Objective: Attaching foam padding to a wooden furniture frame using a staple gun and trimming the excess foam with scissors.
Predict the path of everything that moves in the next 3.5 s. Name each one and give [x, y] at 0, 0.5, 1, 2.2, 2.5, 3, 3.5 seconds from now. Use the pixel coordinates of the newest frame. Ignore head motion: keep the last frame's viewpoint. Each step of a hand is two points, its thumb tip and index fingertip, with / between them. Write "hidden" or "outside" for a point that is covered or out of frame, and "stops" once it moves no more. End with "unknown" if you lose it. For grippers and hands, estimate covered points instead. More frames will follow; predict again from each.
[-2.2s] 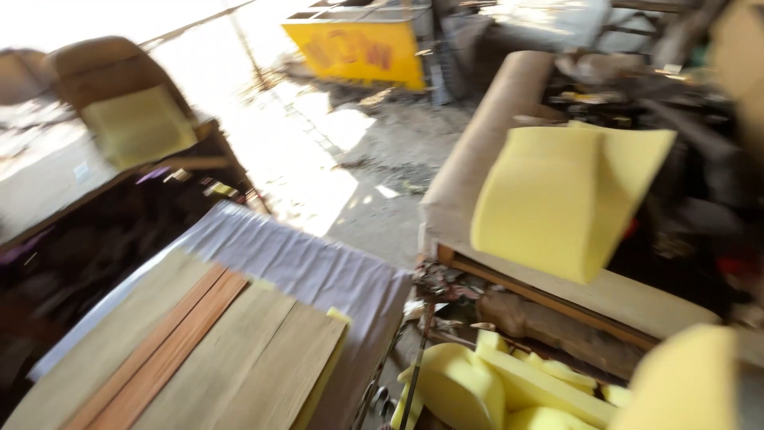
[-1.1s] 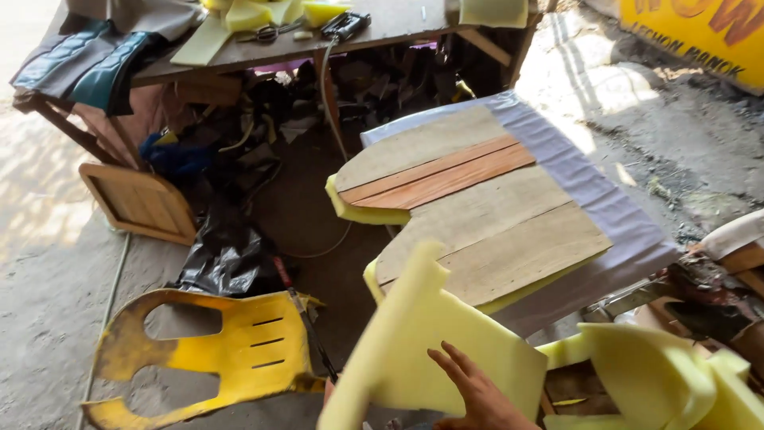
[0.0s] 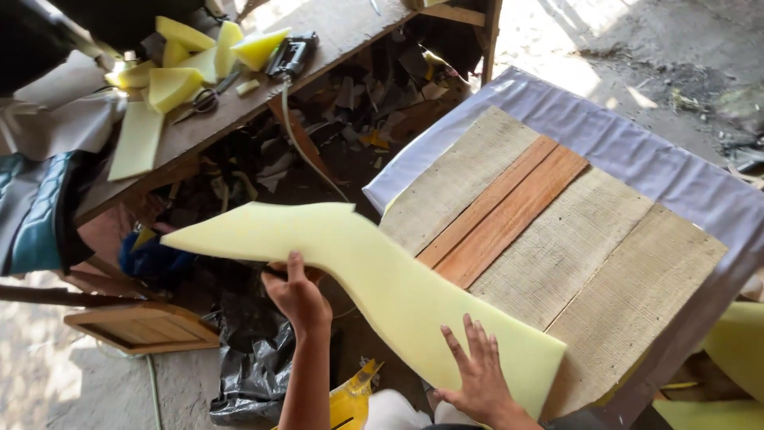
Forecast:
long yellow foam sheet: [382, 281] [390, 260] [396, 299] [434, 304] [441, 314] [431, 306] [395, 287]
long thin knife blade: [237, 273] [219, 173] [344, 95] [379, 232] [374, 219] [377, 219] [289, 220]
left hand: [293, 253]/[283, 256] [299, 219]/[271, 188] [335, 175]/[314, 170] [372, 282]/[357, 273] [382, 276]/[361, 254] [381, 273]/[361, 263] [283, 260]/[279, 266]
right hand: [432, 392]/[447, 325] [499, 345]/[489, 332] [504, 346]/[505, 358] [518, 351]/[545, 349] [517, 351]/[546, 349] [430, 315]/[461, 297] [366, 279]/[396, 260]

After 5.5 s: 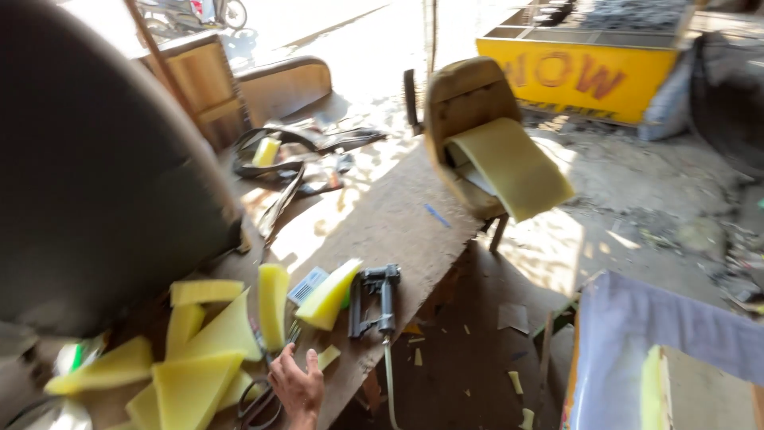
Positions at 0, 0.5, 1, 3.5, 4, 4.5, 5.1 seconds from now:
pneumatic staple gun: [375, 301] [376, 299] [371, 293] hidden hidden hidden outside
left hand: [312, 354]/[291, 346] [394, 320]/[376, 303] [394, 314]/[375, 294] unknown

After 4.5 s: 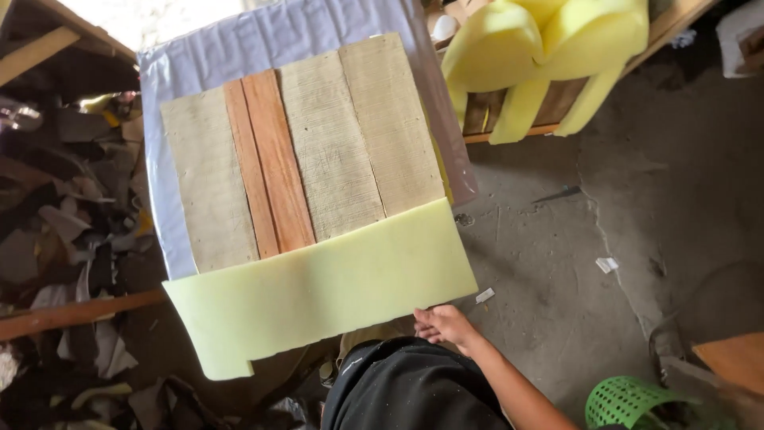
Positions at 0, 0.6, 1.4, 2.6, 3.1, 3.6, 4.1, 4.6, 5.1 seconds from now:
pneumatic staple gun: hidden [357, 364] [400, 372] [437, 243] [434, 223] [431, 272] [434, 287] [429, 308] [400, 374]
left hand: [359, 416]/[347, 422] [372, 387]/[367, 393] [433, 393]/[433, 407] [455, 262]/[451, 262] [447, 241]/[444, 245] [450, 292]/[448, 291] [457, 305]/[454, 305] [455, 326]/[451, 326] [428, 395]/[424, 397]
right hand: [412, 310]/[417, 323] [441, 231]/[458, 236] [440, 225]/[448, 221] [439, 236]/[450, 234] [456, 251]/[457, 239] [457, 254]/[443, 229] [442, 255]/[432, 231] [445, 253]/[434, 228] [404, 307]/[382, 299]

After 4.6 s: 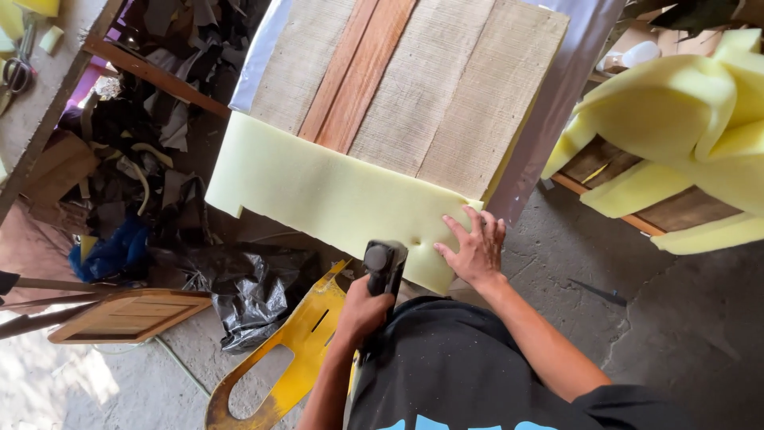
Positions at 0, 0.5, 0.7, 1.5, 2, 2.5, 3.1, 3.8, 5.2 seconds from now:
long yellow foam sheet: [344, 201] [344, 195] [348, 192] [349, 198] [350, 202] [352, 193] [355, 203] [358, 214] [357, 214]
pneumatic staple gun: [382, 272] [321, 299] [318, 293] [344, 265] [332, 301] [289, 287] [238, 280] [180, 194] [184, 141]
left hand: [388, 302]/[386, 299] [327, 330]/[323, 328] [323, 324]/[322, 320] [341, 297]/[342, 293] [331, 329]/[333, 324] [281, 311]/[286, 286] [237, 301]/[241, 292] [173, 220]/[178, 221] [182, 168]/[176, 165]
right hand: [437, 246]/[445, 219] [370, 258]/[359, 239] [367, 244]/[371, 216] [390, 240]/[384, 211] [376, 225]/[384, 197] [293, 167]/[304, 139] [269, 134]/[273, 132] [274, 128]/[258, 118] [262, 182]/[303, 141]

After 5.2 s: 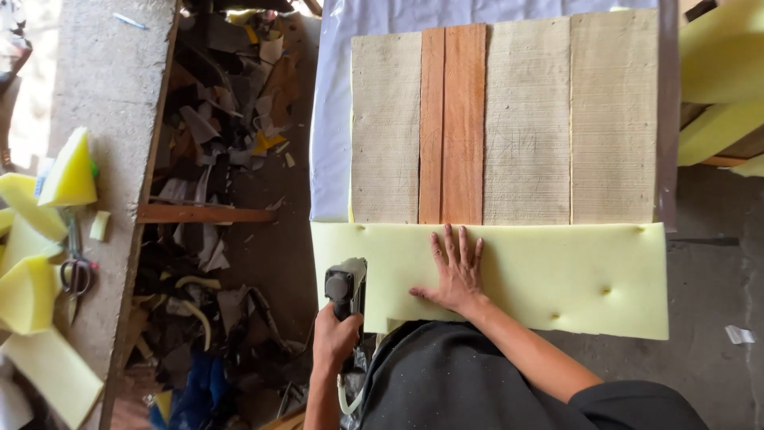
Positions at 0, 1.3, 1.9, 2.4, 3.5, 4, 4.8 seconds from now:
pneumatic staple gun: [345, 293] [335, 271] [356, 313] [365, 322] [417, 324] [426, 303] [442, 266]
left hand: [356, 323]/[351, 323] [325, 298]/[326, 297] [344, 339]/[345, 340] [356, 350]/[356, 350] [390, 333]/[393, 325] [397, 317]/[397, 311] [420, 287]/[417, 278]
right hand: [409, 292]/[434, 233] [373, 311]/[383, 270] [388, 312]/[391, 273] [418, 311]/[416, 274] [442, 300]/[455, 273] [464, 289]/[472, 259] [494, 257]/[505, 232]

